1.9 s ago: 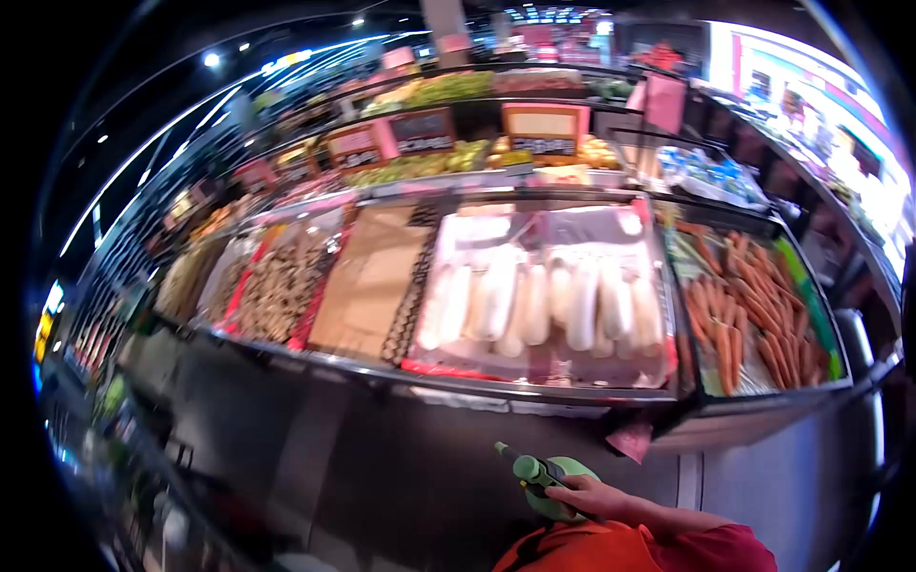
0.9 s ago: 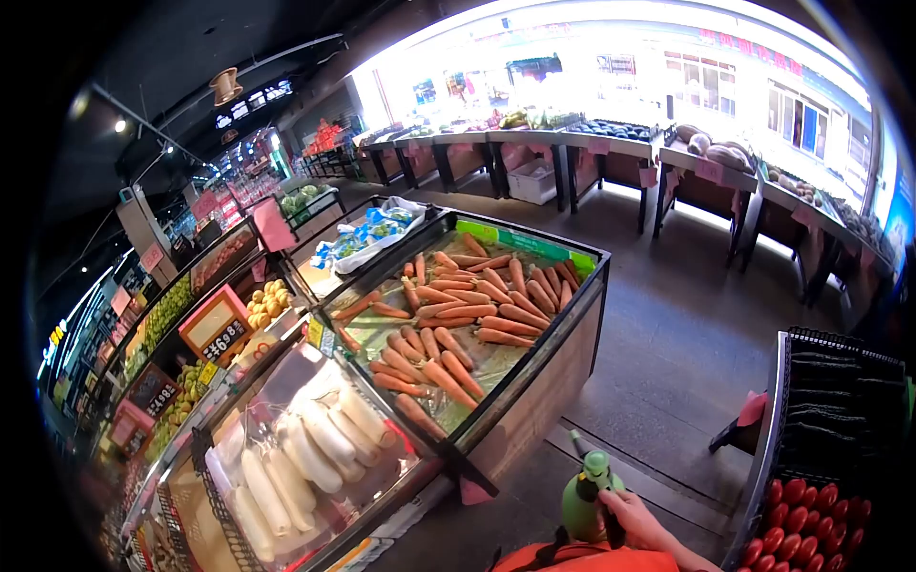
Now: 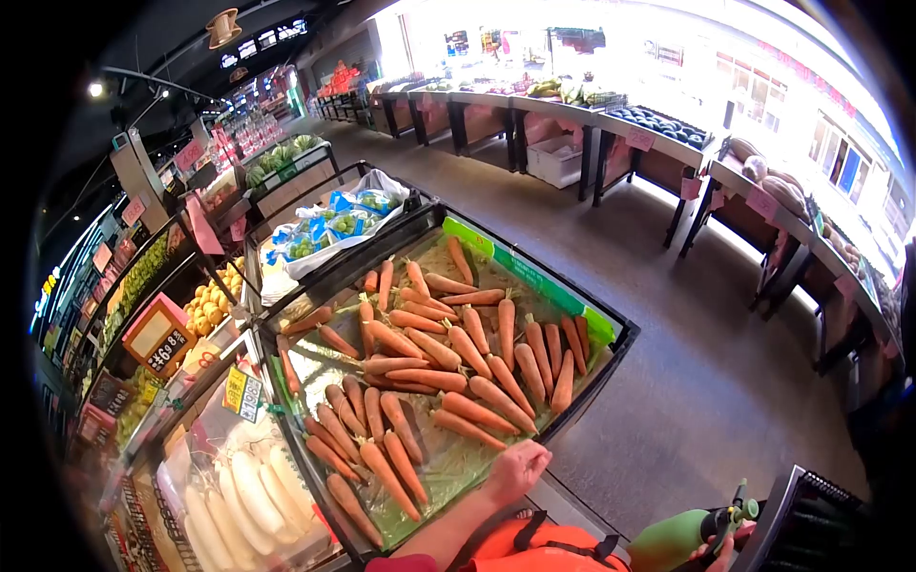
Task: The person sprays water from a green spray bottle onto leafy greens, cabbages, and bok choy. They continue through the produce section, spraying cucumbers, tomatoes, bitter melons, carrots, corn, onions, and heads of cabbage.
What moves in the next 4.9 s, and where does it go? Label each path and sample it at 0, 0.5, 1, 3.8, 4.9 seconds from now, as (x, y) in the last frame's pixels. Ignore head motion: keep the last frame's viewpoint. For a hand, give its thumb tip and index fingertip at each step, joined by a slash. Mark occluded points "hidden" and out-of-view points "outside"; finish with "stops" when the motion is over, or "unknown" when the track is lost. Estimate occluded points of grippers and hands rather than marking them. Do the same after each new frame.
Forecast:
green pump spray bottle: (681, 538) (726, 403) (754, 311) (530, 90) hidden
left hand: (546, 457)/(544, 457) (550, 371)/(545, 360) (630, 291)/(623, 286) (486, 139)/(486, 141) unknown
right hand: (709, 520)/(696, 529) (756, 388)/(747, 396) (766, 303)/(760, 309) (530, 88)/(531, 93) unknown

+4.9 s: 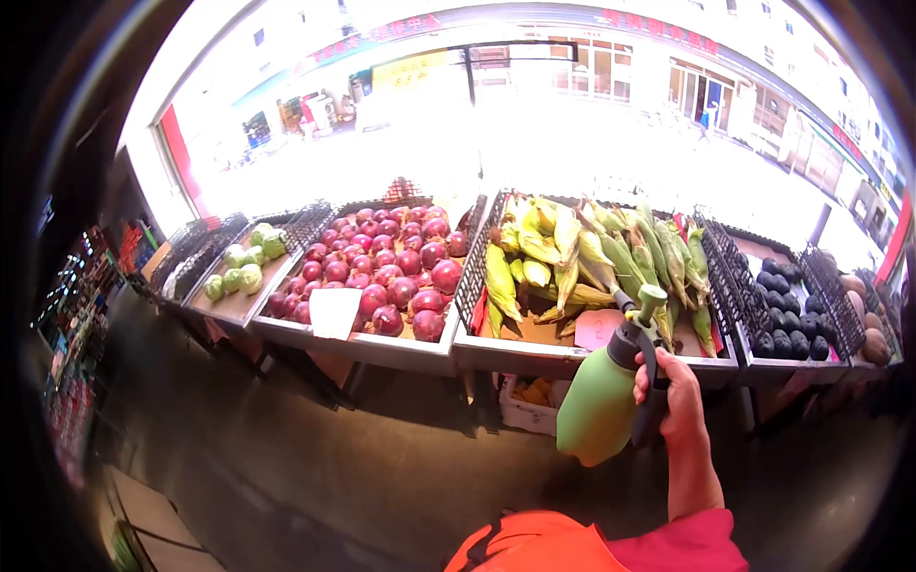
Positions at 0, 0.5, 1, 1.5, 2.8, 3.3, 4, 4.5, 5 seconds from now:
green pump spray bottle: hidden (619, 322) (628, 306) (682, 266) (606, 217) (587, 231) (651, 292) (680, 314) (656, 294)
pink paper price sign: (597, 329) (597, 329) (597, 329) (614, 330) (599, 367) stops

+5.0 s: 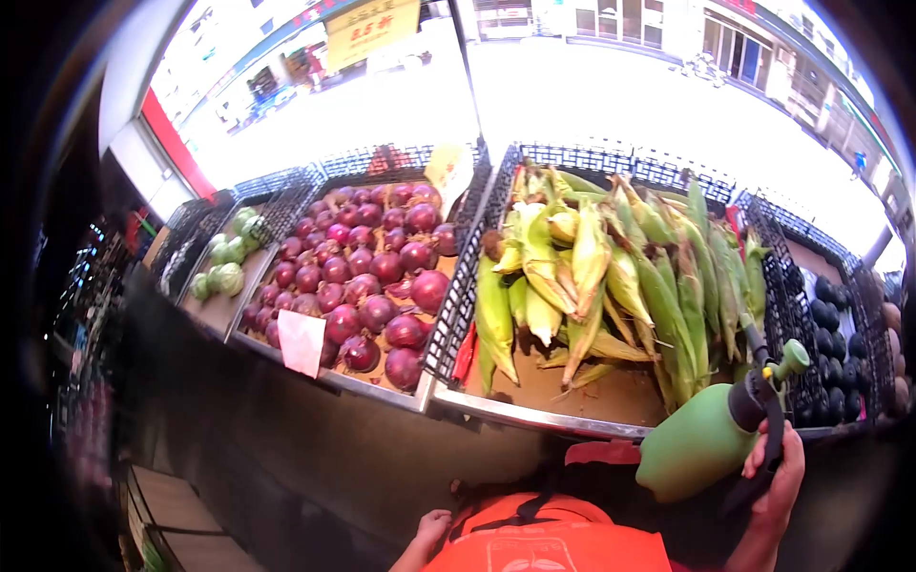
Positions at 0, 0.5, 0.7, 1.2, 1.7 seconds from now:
green pump spray bottle: (701, 435) (509, 477) (355, 476) (237, 454) (208, 408)
left hand: (448, 517)/(450, 513) (412, 533)/(414, 529) (389, 547)/(390, 542) (333, 533)/(334, 530) (298, 489)/(300, 487)
right hand: (791, 423)/(767, 426) (581, 472)/(567, 461) (374, 485)/(388, 476) (236, 465)/(245, 458) (203, 420)/(214, 420)

